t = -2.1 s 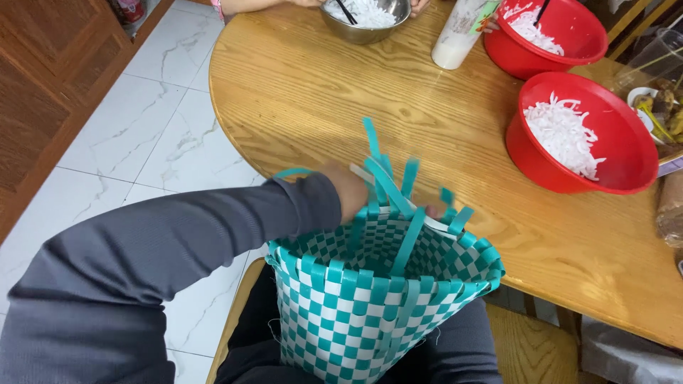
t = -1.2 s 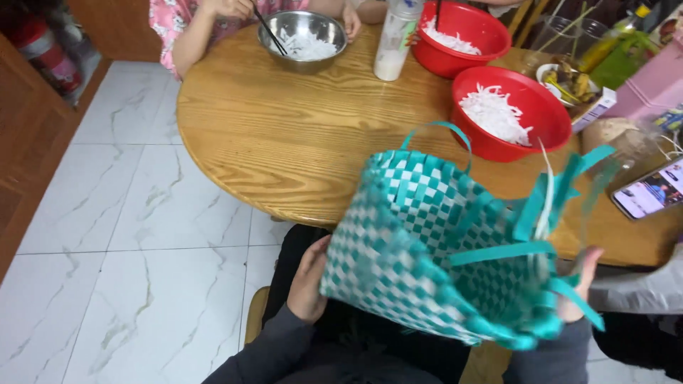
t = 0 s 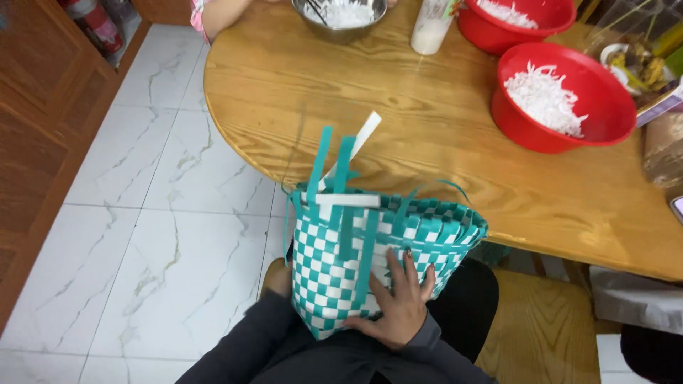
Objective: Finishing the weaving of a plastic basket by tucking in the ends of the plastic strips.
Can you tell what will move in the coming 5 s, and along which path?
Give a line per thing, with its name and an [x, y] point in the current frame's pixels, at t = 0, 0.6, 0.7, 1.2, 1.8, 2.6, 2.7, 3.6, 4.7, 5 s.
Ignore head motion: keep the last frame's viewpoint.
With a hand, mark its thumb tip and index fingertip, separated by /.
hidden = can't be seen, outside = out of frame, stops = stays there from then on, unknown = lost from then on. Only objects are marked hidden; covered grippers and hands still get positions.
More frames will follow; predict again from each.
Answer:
left hand: [303, 251]/[314, 250] [350, 261]/[346, 259] [356, 250]/[352, 250] [356, 242]/[355, 236] [363, 245]/[363, 239] [358, 267]/[348, 273] [358, 270]/[349, 276] [354, 257]/[352, 262] [370, 270]/[361, 262] [369, 270]/[362, 267]
right hand: [343, 321]/[364, 268] [369, 312]/[397, 248] [378, 281]/[397, 240] [381, 256]/[384, 246] [382, 260]/[382, 234] [381, 268]/[388, 236] [379, 265]/[384, 234] [390, 269]/[385, 235] [387, 264]/[373, 228] [386, 260]/[373, 223]

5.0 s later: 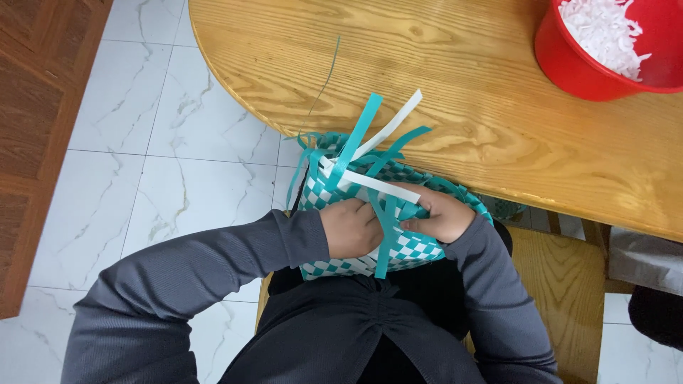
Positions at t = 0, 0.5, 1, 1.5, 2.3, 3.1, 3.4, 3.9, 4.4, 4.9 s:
teal and white woven plastic basket: [384, 213] [430, 235] [435, 124] [397, 148] [373, 161] [371, 193] [361, 195] [353, 199] [346, 202] [341, 202]
left hand: [379, 230]/[371, 226] [225, 296]/[247, 252] [308, 347]/[330, 307] [376, 267]/[384, 253] [338, 284]/[379, 260] [421, 219]/[425, 218] [418, 213]/[422, 216] [415, 217]/[420, 221] [406, 222]/[412, 227] [405, 224]/[411, 232]
right hand: [398, 220]/[386, 179] [459, 281]/[454, 238] [415, 219]/[425, 202] [441, 224]/[425, 221] [464, 174]/[474, 172] [450, 223]/[445, 238] [432, 228]/[434, 241] [426, 228]/[431, 242] [415, 230]/[422, 241] [413, 232]/[411, 243]

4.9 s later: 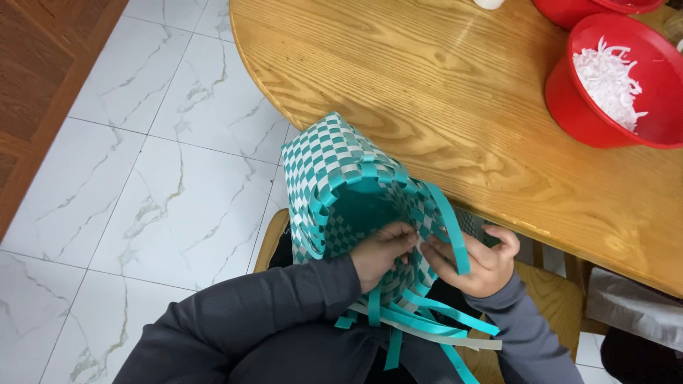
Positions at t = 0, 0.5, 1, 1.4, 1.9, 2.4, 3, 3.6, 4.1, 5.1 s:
teal and white woven plastic basket: [357, 205] [361, 204] [355, 206] [353, 206] [346, 208] [336, 208] [343, 211] [325, 218] [389, 185] [381, 246]
left hand: [414, 235]/[418, 244] [417, 237]/[419, 245] [412, 233]/[416, 238] [413, 240]/[415, 243] [408, 241]/[413, 248] [411, 244]/[411, 244] [402, 245]/[407, 234] [279, 264]/[283, 213] unknown
right hand: [428, 241]/[424, 251] [432, 244]/[429, 255] [418, 239]/[418, 250] [422, 242]/[419, 249] [415, 243]/[418, 255] [408, 247]/[419, 258] [415, 240]/[422, 251] [386, 149]/[399, 168] [492, 193]/[492, 185] [416, 220]/[406, 176]

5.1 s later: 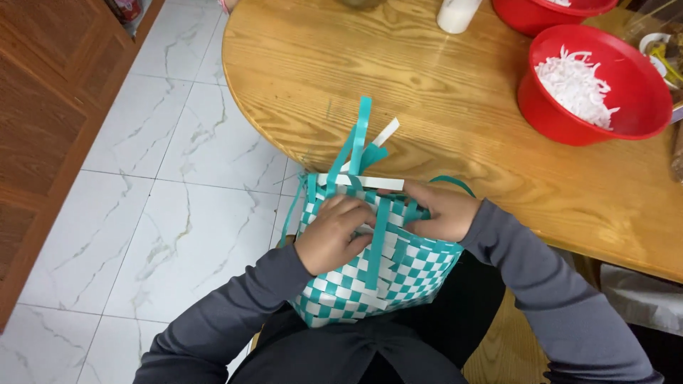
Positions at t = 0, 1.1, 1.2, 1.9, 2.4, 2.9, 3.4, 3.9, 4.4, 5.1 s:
teal and white woven plastic basket: [371, 254] [366, 248] [367, 247] [360, 253] [404, 251] [439, 255] [434, 258] [430, 263] [432, 264] [430, 290]
left hand: [370, 233]/[374, 227] [365, 258]/[371, 256] [369, 262]/[371, 263] [329, 213]/[323, 189] [396, 211]/[396, 185] [432, 225]/[433, 194] [427, 216]/[430, 207] [427, 219]/[425, 218] [421, 219]/[431, 215] [467, 221]/[474, 190]
right hand: [398, 225]/[387, 187] [376, 247]/[400, 226] [373, 256]/[400, 226] [412, 268]/[394, 224] [471, 243]/[463, 207] [551, 262]/[559, 237] [467, 223]/[462, 216] [452, 225]/[456, 217] [444, 224]/[461, 225] [457, 236]/[467, 228]

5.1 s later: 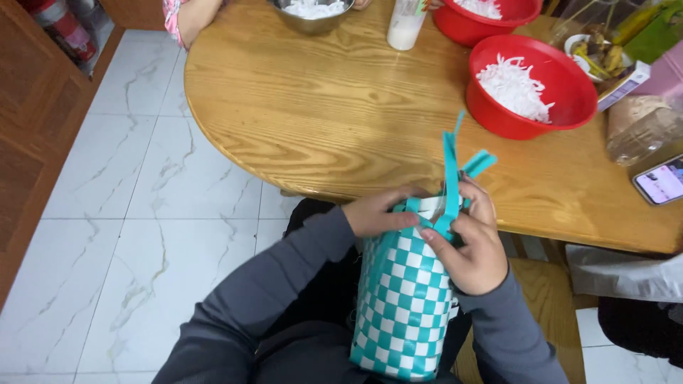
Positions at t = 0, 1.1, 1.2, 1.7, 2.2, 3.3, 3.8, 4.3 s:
teal and white woven plastic basket: [406, 288] [380, 276] [380, 275] [376, 270] [373, 273] [373, 275] [371, 278] [380, 269]
left hand: [428, 219]/[432, 190] [373, 217]/[388, 183] [375, 215]/[386, 179] [368, 226]/[368, 217] [381, 228]/[370, 215] [379, 239]/[369, 215] [374, 237]/[366, 224] [363, 217]/[363, 215]
right hand: [422, 234]/[430, 225] [398, 243]/[410, 231] [397, 244]/[409, 229] [400, 234]/[414, 224] [399, 227]/[413, 230] [397, 240]/[411, 225] [396, 241]/[405, 233] [422, 241]/[416, 233]

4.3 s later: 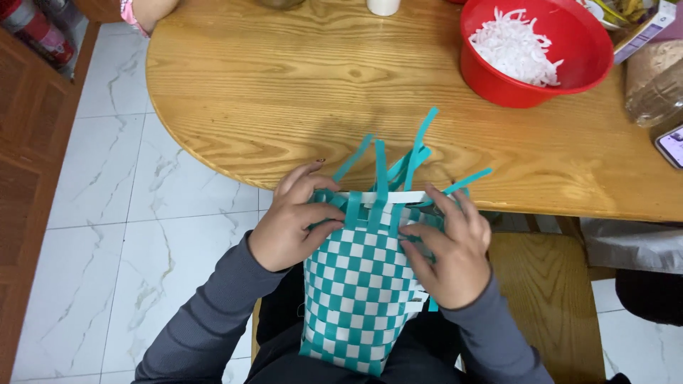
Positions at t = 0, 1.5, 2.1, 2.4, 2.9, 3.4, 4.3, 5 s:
right hand: [412, 242]/[405, 233] [395, 234]/[392, 221] [381, 221]/[374, 214] [381, 227]/[382, 224] [381, 231]/[386, 231] [397, 237]/[388, 226] [436, 125]/[436, 127] [434, 122]/[437, 123]

